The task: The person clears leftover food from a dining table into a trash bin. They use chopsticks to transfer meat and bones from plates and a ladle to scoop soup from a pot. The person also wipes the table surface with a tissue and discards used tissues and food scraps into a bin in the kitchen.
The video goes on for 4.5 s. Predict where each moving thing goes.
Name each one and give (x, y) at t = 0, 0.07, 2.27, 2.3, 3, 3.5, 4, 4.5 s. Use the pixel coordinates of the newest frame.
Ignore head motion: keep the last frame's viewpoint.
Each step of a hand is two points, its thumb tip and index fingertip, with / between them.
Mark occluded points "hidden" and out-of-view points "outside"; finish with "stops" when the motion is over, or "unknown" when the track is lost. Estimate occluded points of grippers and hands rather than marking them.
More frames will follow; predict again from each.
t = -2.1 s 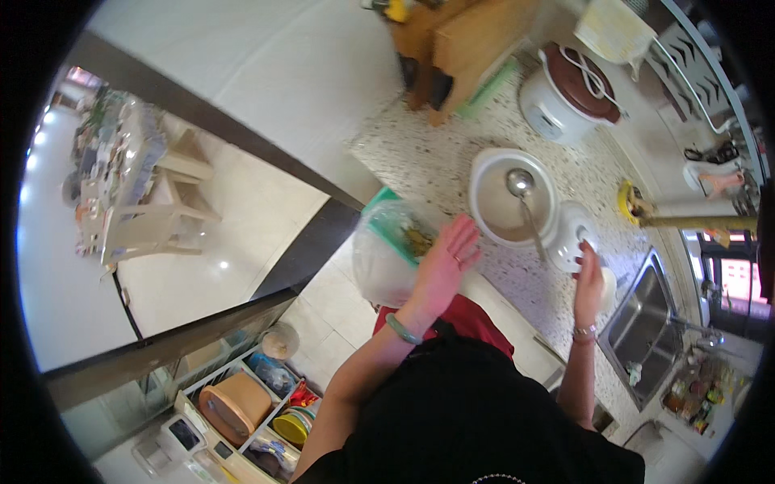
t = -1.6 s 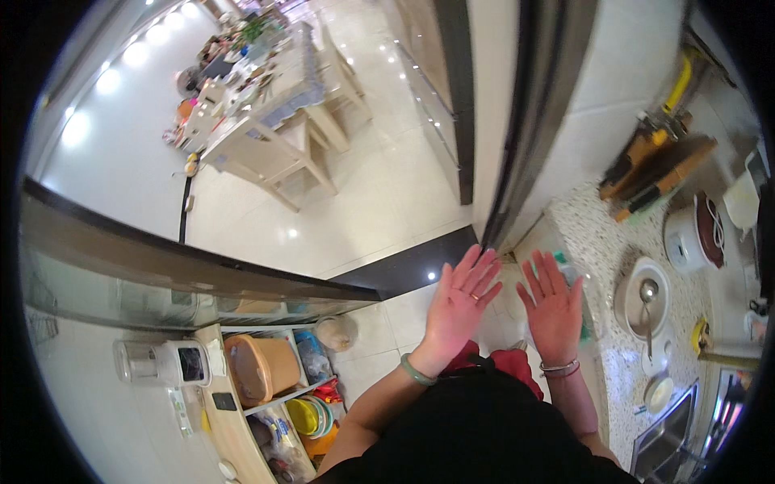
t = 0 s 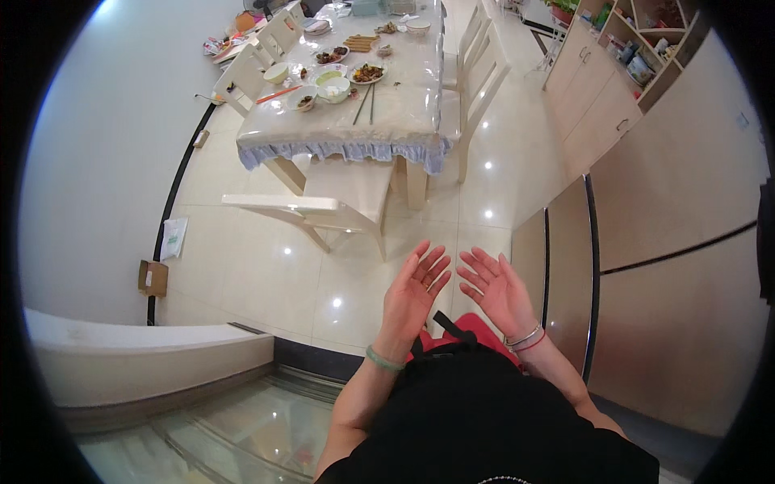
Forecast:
pair of dark green chopsticks: (364, 104) (364, 104) (374, 97) (374, 96) (372, 85) (365, 38) (355, 9) (347, 27)
left hand: (411, 261)/(427, 247) (415, 245)/(429, 232) (385, 126)/(375, 118) (385, 125)/(375, 117) (390, 125)/(388, 130) (379, 71)/(383, 74) (358, 49)/(365, 55) (314, 75)/(311, 79)
right hand: (503, 258)/(474, 253) (501, 241)/(472, 237) (390, 123)/(386, 129) (391, 122)/(387, 128) (389, 107)/(380, 105) (385, 73)/(377, 67) (381, 43)/(377, 37) (366, 43)/(365, 49)

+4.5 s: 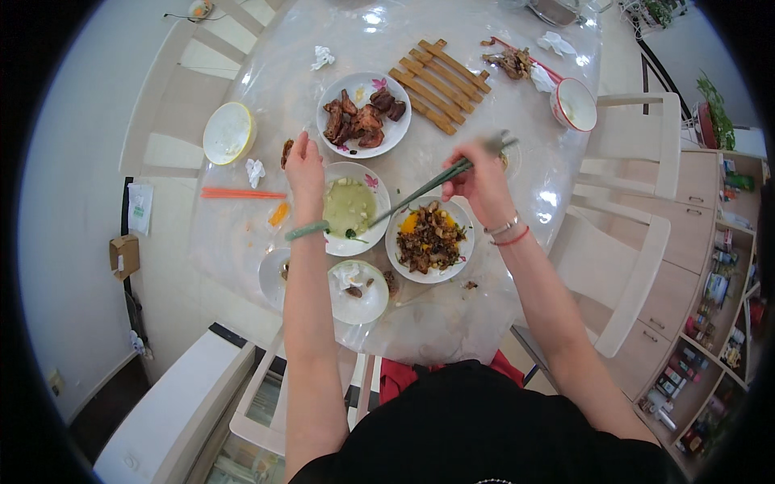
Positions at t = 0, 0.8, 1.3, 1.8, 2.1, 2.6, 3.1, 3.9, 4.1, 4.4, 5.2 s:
pair of dark green chopsticks: (438, 180) (441, 179) (535, 331) (538, 336) (530, 346) (535, 331) (503, 330) (526, 249) (509, 240) (488, 257) (529, 328)
white floral plate of meat: (363, 115) (375, 117) (451, 278) (445, 313) (450, 318) (448, 316) (458, 315) (442, 326) (439, 326) (436, 325) (434, 315)
piece of brown meat: hidden (422, 344) (422, 344) (422, 344) (422, 344) (422, 344) (428, 335) (449, 242) (429, 242) (429, 245) (426, 251)
left hand: (312, 138)/(305, 131) (325, 138)/(326, 125) (407, 310)/(404, 293) (409, 347)/(405, 330) (413, 351)/(409, 334) (414, 351)/(410, 335) (424, 350)/(416, 331) (408, 357)/(403, 339) (406, 357)/(398, 340) (403, 358)/(396, 341) (401, 352)/(396, 334)
right hand: (464, 144)/(454, 159) (446, 135)/(429, 139) (553, 287)/(534, 292) (570, 326)/(549, 325) (557, 335)/(539, 337) (574, 315)/(554, 322) (542, 311)/(522, 321) (564, 235)/(542, 244) (535, 220)/(516, 230) (486, 243)/(478, 248) (554, 309)/(542, 315)

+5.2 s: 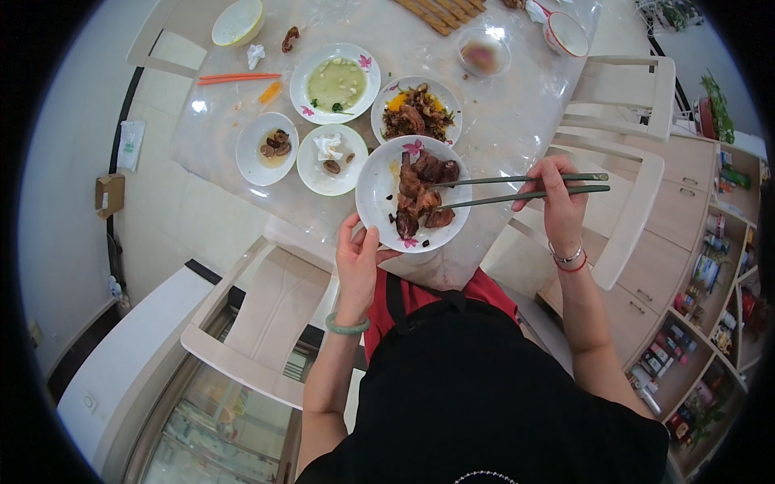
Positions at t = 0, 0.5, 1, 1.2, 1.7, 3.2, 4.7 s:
pair of dark green chopsticks: (521, 189) (510, 188) (513, 149) (495, 118) (476, 96) (526, 152) (514, 166)
piece of light brown meat: (426, 200) (427, 200) (434, 137) (421, 97) (412, 94) stops
right hand: (547, 163)/(535, 176) (548, 159)/(531, 177) (548, 137)/(534, 150) (533, 110)/(517, 119) (495, 76)/(485, 87) (563, 131)/(545, 139) (544, 139)/(526, 151)

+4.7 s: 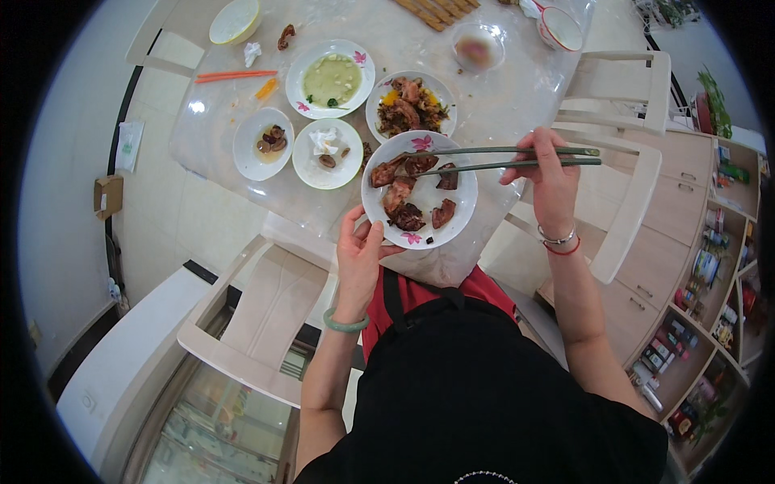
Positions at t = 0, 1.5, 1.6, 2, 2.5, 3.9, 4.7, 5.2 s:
pair of dark green chopsticks: (511, 159) (496, 132) (497, 129) (510, 137) (509, 136) (482, 96) (499, 154) (510, 188)
white floral plate of meat: (419, 190) (419, 209) stops
piece of dark brown meat: (419, 163) (421, 133) stops
clear plastic cup of pickles: (477, 50) (477, 50) (477, 50) (477, 50) (477, 50) (478, 51) (437, 121) (476, 142)
white bowl with pale green rim: (327, 154) (327, 154) (327, 154) (327, 154) (327, 154) (327, 154) (329, 153) (339, 185)
left hand: (379, 221)/(375, 204) (384, 231)/(380, 219) (385, 230)/(380, 216) (383, 229)/(380, 215) (373, 223)/(372, 213) (361, 202)/(360, 190) (318, 181)/(315, 176) (328, 215)/(312, 197)
right hand: (541, 131)/(523, 143) (517, 111)/(502, 125) (516, 108)/(502, 121) (532, 121)/(518, 132) (545, 119)/(531, 132) (486, 60)/(490, 82) (478, 125)/(498, 145) (501, 152)/(512, 172)

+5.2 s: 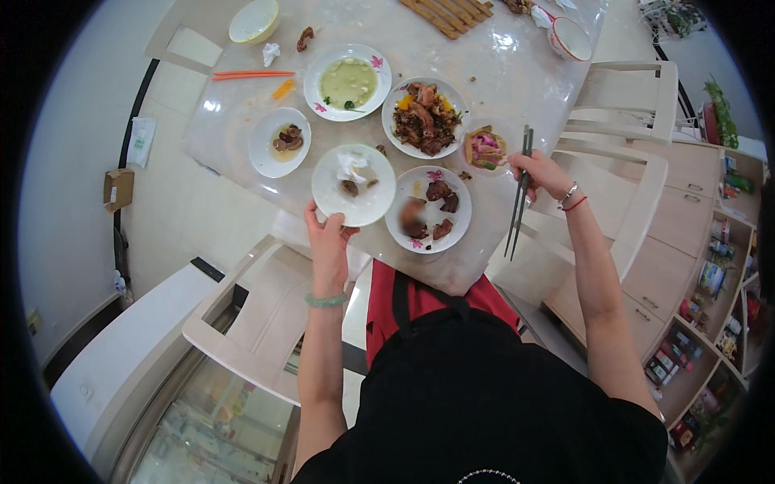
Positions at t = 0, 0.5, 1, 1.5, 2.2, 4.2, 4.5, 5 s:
pair of dark green chopsticks: (519, 194) (512, 188) (474, 240) (475, 247) (463, 249) (509, 157) (509, 112) (527, 128)
clear plastic cup of pickles: (487, 148) (506, 137) stops
white bowl with pale green rim: (352, 185) (404, 229) (406, 234) (405, 236) (405, 239) (355, 174) stops
crumpled white tissue: (351, 165) (351, 165) (351, 165) (415, 214) (432, 211) stops
small brown food scrap: (350, 188) (350, 188) (350, 188) (403, 224) hidden hidden hidden hidden
left hand: (340, 215)/(325, 197) (377, 244)/(366, 232) (379, 238)/(364, 228) (385, 234)/(363, 228) (386, 237)/(362, 229) (343, 227)/(351, 228) (382, 222)/(388, 211) (479, 149)/(485, 135)
right hand: (511, 158)/(521, 178) (519, 150)/(524, 169) (493, 224)/(477, 235) (481, 246)/(475, 244) (470, 250)/(462, 249) (544, 151)/(537, 158) (547, 114)/(538, 121) (516, 157)/(518, 145)

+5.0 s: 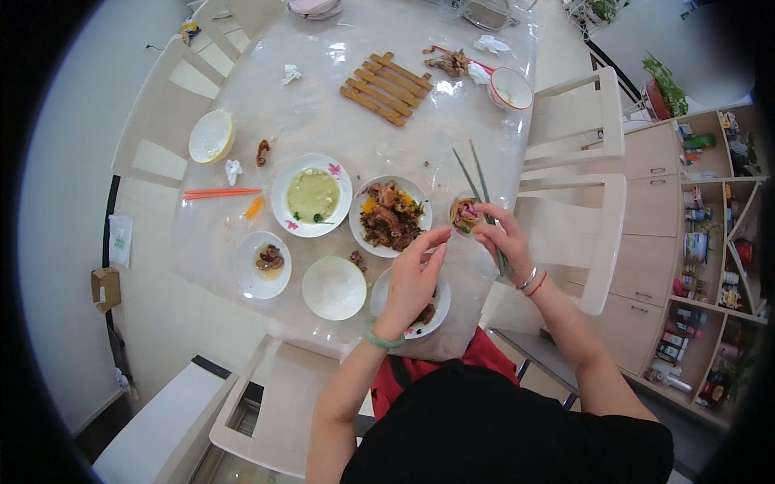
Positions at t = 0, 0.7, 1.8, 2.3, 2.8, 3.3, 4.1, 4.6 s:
pair of dark green chopsticks: (483, 206) (462, 169) stops
slatted wooden trivet: (386, 88) (386, 88) (367, 51) (391, 17) (397, 12) stops
white bowl with red rim: (510, 90) (510, 90) (510, 90) (510, 90) (510, 90) (504, 96) (420, 103) (423, 99)
pair of red chopsticks: (465, 58) (465, 58) (465, 58) (465, 58) (465, 58) (465, 58) (461, 67) (484, 75)
left hand: (442, 246)/(446, 229) (419, 153)/(411, 137) (375, 85)/(364, 69) (398, 98)/(389, 83) (402, 96)/(392, 80) (492, 100)/(479, 88) (398, 119)/(385, 103) (400, 115)/(386, 100)
right hand: (478, 238)/(478, 229) (484, 186)/(473, 181) (387, 77)/(378, 63) (407, 34)/(398, 25) (483, 46)/(482, 45) (524, 100)/(519, 93) (490, 92)/(492, 82) (493, 100)/(501, 88)

